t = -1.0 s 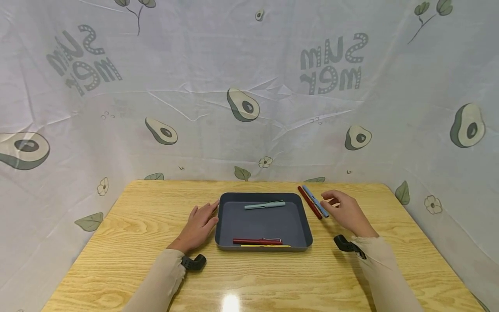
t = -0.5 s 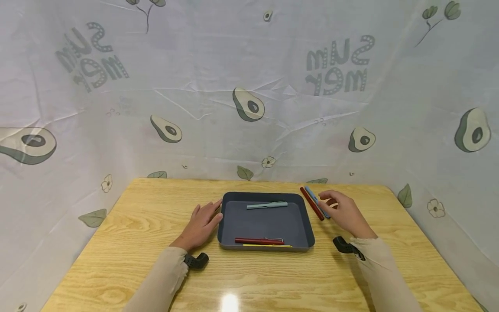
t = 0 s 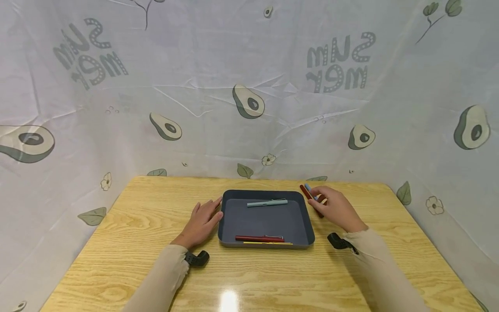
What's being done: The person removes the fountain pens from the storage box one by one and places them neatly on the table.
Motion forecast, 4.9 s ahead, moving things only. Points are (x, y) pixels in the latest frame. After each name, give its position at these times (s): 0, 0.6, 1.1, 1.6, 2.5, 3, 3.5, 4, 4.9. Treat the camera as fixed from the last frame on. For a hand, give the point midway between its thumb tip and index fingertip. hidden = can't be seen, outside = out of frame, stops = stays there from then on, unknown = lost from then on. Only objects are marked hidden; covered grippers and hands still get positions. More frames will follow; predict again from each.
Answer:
right hand: (313, 199) (307, 196) (293, 194) (286, 199) (284, 207) (285, 208) (287, 209) (286, 210) (288, 202)

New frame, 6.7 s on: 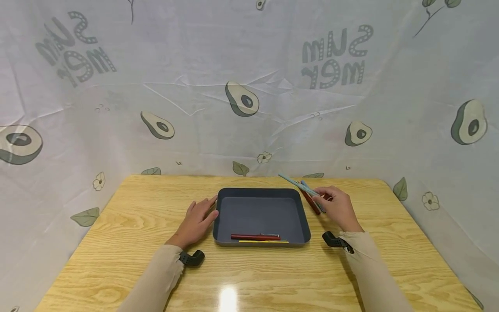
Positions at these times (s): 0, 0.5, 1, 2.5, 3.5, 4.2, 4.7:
pale green fountain pen: (298, 185) (302, 183) (301, 184) (320, 196) stops
right hand: (318, 195) (321, 194) (320, 194) (334, 206) (333, 201) (320, 199) (311, 202)

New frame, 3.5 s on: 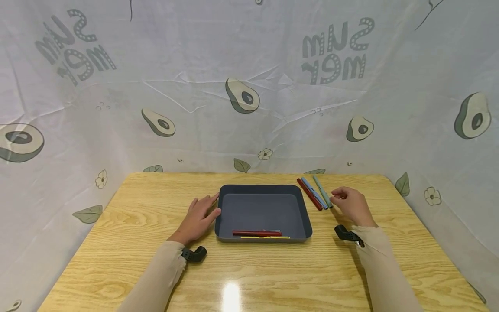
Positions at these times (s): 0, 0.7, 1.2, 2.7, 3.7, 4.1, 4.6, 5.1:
dark red fountain pen: (257, 233) (257, 233) (257, 233) (257, 233) (260, 227) (262, 223) (264, 216) (267, 203)
right hand: (335, 197) (321, 195) (313, 199) (275, 228) (280, 228) (282, 223) (285, 217) (287, 207)

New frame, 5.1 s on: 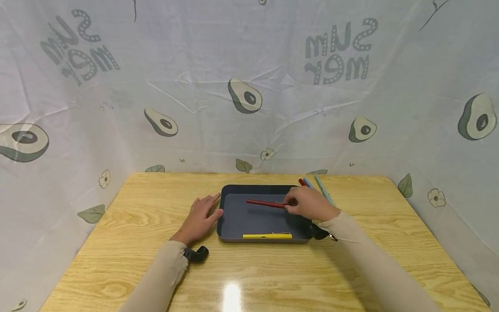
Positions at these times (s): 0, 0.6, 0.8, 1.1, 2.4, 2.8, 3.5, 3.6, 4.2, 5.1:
dark red fountain pen: (269, 204) (280, 196) (284, 194) (291, 193) (313, 189) (319, 186) (326, 184) (327, 184) (335, 187) (332, 194)
right hand: (289, 207) (301, 202) (304, 201) (310, 201) (329, 197) (333, 195) (337, 194) (339, 195) stops

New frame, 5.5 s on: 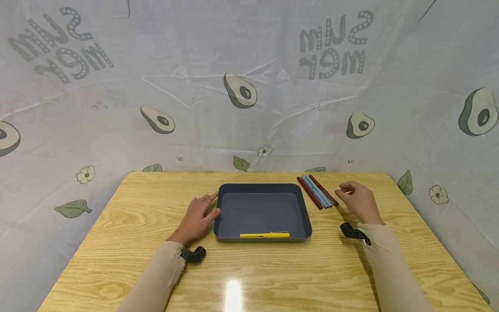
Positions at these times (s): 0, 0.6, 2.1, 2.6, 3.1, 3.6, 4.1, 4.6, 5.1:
right hand: (341, 189) (332, 194) (308, 198) (300, 202) (290, 207) (283, 220) (281, 237) (283, 239) (284, 236)

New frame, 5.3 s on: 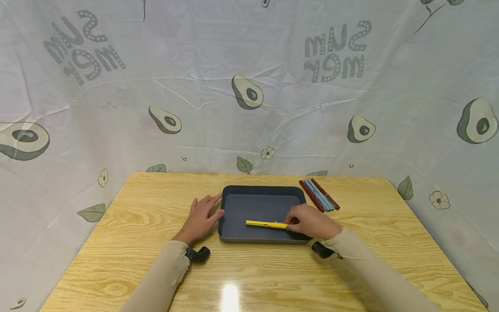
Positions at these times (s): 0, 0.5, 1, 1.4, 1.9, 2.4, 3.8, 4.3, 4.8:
yellow fountain pen: (269, 224) (277, 209) (280, 198) (285, 194) (289, 192) (295, 189) (321, 181) (326, 187) (324, 188)
right hand: (290, 228) (298, 215) (301, 206) (305, 202) (310, 199) (315, 196) (339, 192) (342, 196) (340, 198)

